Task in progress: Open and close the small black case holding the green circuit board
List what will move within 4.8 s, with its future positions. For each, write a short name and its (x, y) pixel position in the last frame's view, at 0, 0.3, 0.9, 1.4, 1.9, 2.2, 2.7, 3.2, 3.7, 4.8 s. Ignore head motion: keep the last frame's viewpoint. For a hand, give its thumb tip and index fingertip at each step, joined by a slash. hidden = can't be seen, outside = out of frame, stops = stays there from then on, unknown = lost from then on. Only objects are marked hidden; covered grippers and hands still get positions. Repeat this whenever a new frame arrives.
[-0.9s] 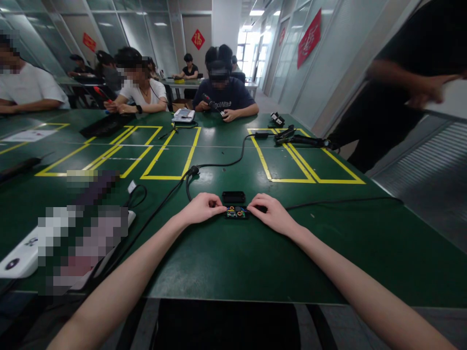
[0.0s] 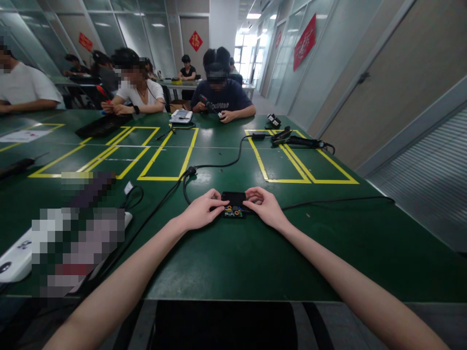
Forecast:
black case lid half: (233, 198) (234, 199) (233, 200) (233, 201) (233, 208) (233, 210) (235, 208) (235, 210) (236, 210) (238, 207)
left hand: (224, 208)/(230, 205) (223, 208)/(230, 205) (222, 211)/(223, 195) (221, 212)/(224, 200) (220, 214)/(224, 207) (223, 222)/(228, 209) (229, 218)/(232, 208) (232, 218)/(233, 209) (234, 218)/(234, 209) (235, 214)/(231, 208)
right hand: (243, 203)/(243, 196) (243, 204)/(242, 195) (243, 203)/(242, 196) (243, 206)/(244, 200) (248, 217)/(244, 210) (247, 218)/(242, 210) (240, 216)/(235, 209) (239, 217)/(233, 210) (239, 219)/(232, 207) (242, 215)/(236, 206)

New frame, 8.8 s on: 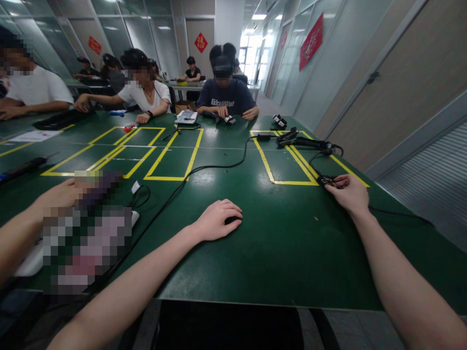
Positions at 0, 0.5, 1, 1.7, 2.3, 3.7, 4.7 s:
green circuit board with black cables: (330, 182) (347, 180) (322, 183) (239, 220) (238, 217) (235, 208) (238, 218)
black case base half: hidden (329, 186) (312, 184) (233, 226) (239, 230) stops
left hand: (241, 222)/(243, 222) (241, 222)/(243, 222) (241, 222)/(242, 222) (237, 233)/(242, 209) (240, 226)/(242, 205) (224, 210)/(223, 209) (225, 220)/(224, 216)
right hand: (326, 186)/(333, 183) (337, 179)/(349, 173) (312, 186)/(317, 181) (241, 226)/(233, 215) (240, 224)/(233, 210) (251, 208)/(251, 209) (251, 215)/(247, 220)

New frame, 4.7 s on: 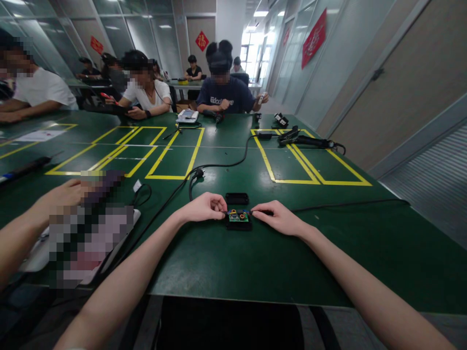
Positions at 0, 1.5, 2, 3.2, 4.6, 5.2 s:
black case base half: (239, 226) (238, 218) stops
left hand: (225, 219)/(225, 215) (225, 213)/(225, 211) (225, 213)/(226, 211) (228, 207)/(230, 204) (228, 206)/(230, 204) (227, 203)/(229, 198)
right hand: (251, 213)/(248, 218) (251, 213)/(247, 216) (252, 211)/(251, 213) (254, 214)/(252, 218) (248, 205)/(249, 197) (248, 204)/(248, 196)

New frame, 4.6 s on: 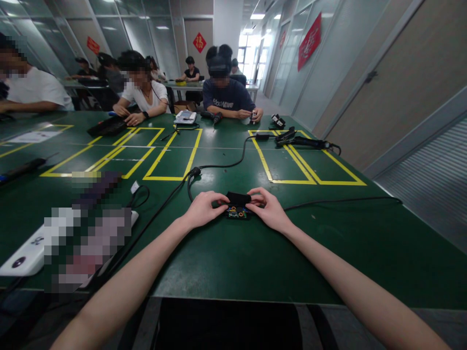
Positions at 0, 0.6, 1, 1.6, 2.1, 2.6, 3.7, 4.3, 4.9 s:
black case lid half: (239, 199) (237, 200) (237, 200) (238, 205) (240, 210) stops
left hand: (226, 207)/(228, 205) (225, 204)/(227, 199) (224, 205)/(227, 199) (220, 196)/(227, 203) (232, 213)/(230, 207) (231, 219)/(234, 205) (241, 214)/(235, 210) (240, 217)/(231, 210) (239, 211)/(235, 211)
right hand: (246, 205)/(247, 197) (246, 205)/(246, 197) (247, 205)/(246, 197) (253, 195)/(245, 195) (246, 208)/(242, 209) (243, 219)/(239, 209) (243, 217)/(237, 208) (245, 212)/(239, 208) (244, 213)/(237, 206)

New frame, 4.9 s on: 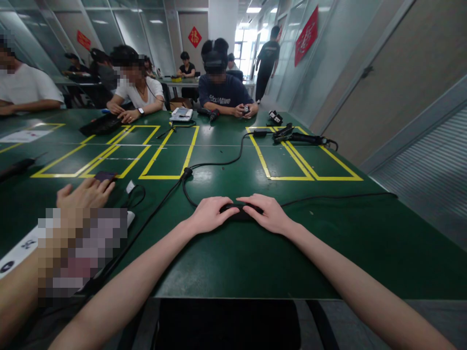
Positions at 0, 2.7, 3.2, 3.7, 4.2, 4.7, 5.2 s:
green circuit board with black cables: hidden (332, 182) (344, 176) (326, 180) (243, 210) (237, 216) (235, 215)
black case base half: (240, 217) (328, 187) (327, 184) (315, 183) (245, 219) (239, 227) (242, 232)
left hand: (238, 209)/(234, 209) (238, 211)/(241, 210) (237, 211)/(239, 213) (238, 211)/(238, 215) (239, 218)/(237, 208) (241, 230)/(240, 209) (239, 228)/(240, 207)
right hand: (243, 211)/(236, 204) (338, 176)/(342, 175) (333, 176)/(343, 171) (318, 182)/(324, 179) (245, 214)/(237, 204) (240, 220)/(233, 213) (239, 220)/(232, 210)

